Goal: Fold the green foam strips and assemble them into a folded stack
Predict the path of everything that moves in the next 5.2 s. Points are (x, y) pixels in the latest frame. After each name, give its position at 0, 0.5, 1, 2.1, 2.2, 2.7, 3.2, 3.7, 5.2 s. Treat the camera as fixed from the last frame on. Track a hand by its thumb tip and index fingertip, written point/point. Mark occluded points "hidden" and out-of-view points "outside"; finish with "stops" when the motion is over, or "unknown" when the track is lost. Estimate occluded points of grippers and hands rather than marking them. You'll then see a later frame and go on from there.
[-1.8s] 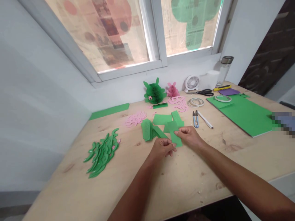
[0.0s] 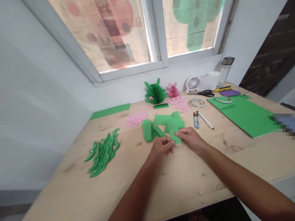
green folded paper strip: (174, 132) (169, 142) (170, 144) (172, 147) (170, 146) (144, 130) (147, 131) stops
left hand: (176, 141)/(174, 146) (172, 137)/(171, 137) (172, 137)/(171, 137) (167, 136)/(163, 144) (165, 135)/(161, 142) (137, 127)/(136, 131) (140, 133)/(140, 133) (141, 134)/(142, 137) (173, 129)/(174, 123)
right hand: (175, 134)/(185, 139) (171, 144)/(181, 147) (171, 142)/(182, 146) (172, 144)/(182, 147) (172, 143)/(183, 146) (173, 138)/(175, 145) (175, 136)/(177, 143) (181, 127)/(181, 134) (188, 121)/(183, 123)

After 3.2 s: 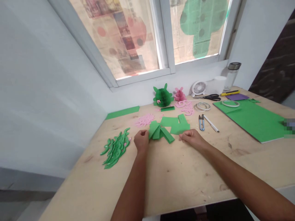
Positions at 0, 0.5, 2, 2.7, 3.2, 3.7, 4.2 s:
left hand: (148, 132)/(148, 132) (149, 133)/(149, 136) (178, 130)/(179, 125) (178, 127)/(172, 127) (183, 133)/(179, 130) (174, 132)/(169, 133) (169, 133)/(170, 130)
right hand: (179, 136)/(181, 142) (186, 128)/(186, 135) (192, 123)/(188, 125) (191, 122)/(189, 118) (189, 124)/(189, 128) (186, 128)/(185, 128) (188, 128)/(187, 127)

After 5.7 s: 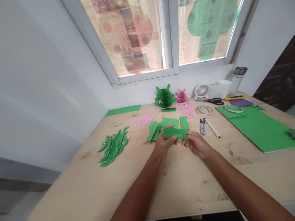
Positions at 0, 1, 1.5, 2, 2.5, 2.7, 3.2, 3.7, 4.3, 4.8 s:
left hand: (177, 137)/(174, 126) (175, 134)/(172, 134) (174, 133)/(172, 134) (174, 133)/(172, 134) (174, 133)/(172, 135) (175, 134)/(174, 136) (177, 135)/(175, 138) (178, 135)/(176, 140) (177, 134)/(176, 139) (171, 132)/(172, 135)

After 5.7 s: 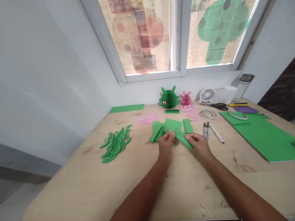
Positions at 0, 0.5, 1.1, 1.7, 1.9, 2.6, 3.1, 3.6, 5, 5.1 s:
green rectangular paper piece: (183, 138) (182, 138) (182, 139) (184, 137) (184, 137) (183, 138) (183, 149) (181, 150) stops
left hand: (175, 133)/(176, 136) (185, 139)/(183, 141) (184, 140)/(183, 141) (184, 139)/(182, 144) (184, 138)/(181, 143) (181, 137)/(177, 141) (177, 139)/(179, 136) (179, 166)/(185, 160) (188, 181)/(190, 163) (188, 181)/(190, 163)
right hand: (185, 137)/(185, 140) (186, 137)/(185, 140) (186, 138)/(184, 140) (187, 136)/(186, 138) (187, 136)/(186, 138) (186, 137)/(186, 139) (184, 146)/(184, 149) stops

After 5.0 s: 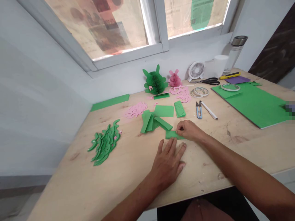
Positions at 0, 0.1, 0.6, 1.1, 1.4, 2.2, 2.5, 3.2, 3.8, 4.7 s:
left hand: (185, 164)/(186, 146) (185, 164)/(186, 146) (185, 164)/(186, 146) (185, 164)/(183, 148) (185, 165)/(184, 147) (185, 161)/(182, 143) (185, 159)/(181, 142) stops
right hand: (179, 132)/(178, 134) (179, 132)/(178, 134) (180, 125)/(179, 124) (179, 145)/(177, 143) (184, 145)/(180, 141) (192, 144)/(186, 138) stops

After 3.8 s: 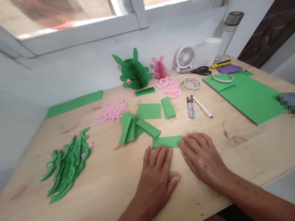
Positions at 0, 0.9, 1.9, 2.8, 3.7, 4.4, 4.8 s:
green rectangular paper piece: (167, 142) (167, 142) (167, 142) (167, 143) (169, 145) (171, 145) (169, 152)
left hand: (178, 174)/(174, 153) (178, 174)/(174, 152) (178, 174)/(174, 152) (179, 175)/(174, 151) (175, 170)/(168, 151) (169, 167)/(166, 149) (173, 179)/(167, 159)
right hand: (185, 152)/(179, 146) (185, 152)/(178, 145) (184, 156)/(176, 149) (186, 156)/(180, 150) (186, 157)/(182, 154) (188, 155)/(184, 155) (180, 169)/(176, 157)

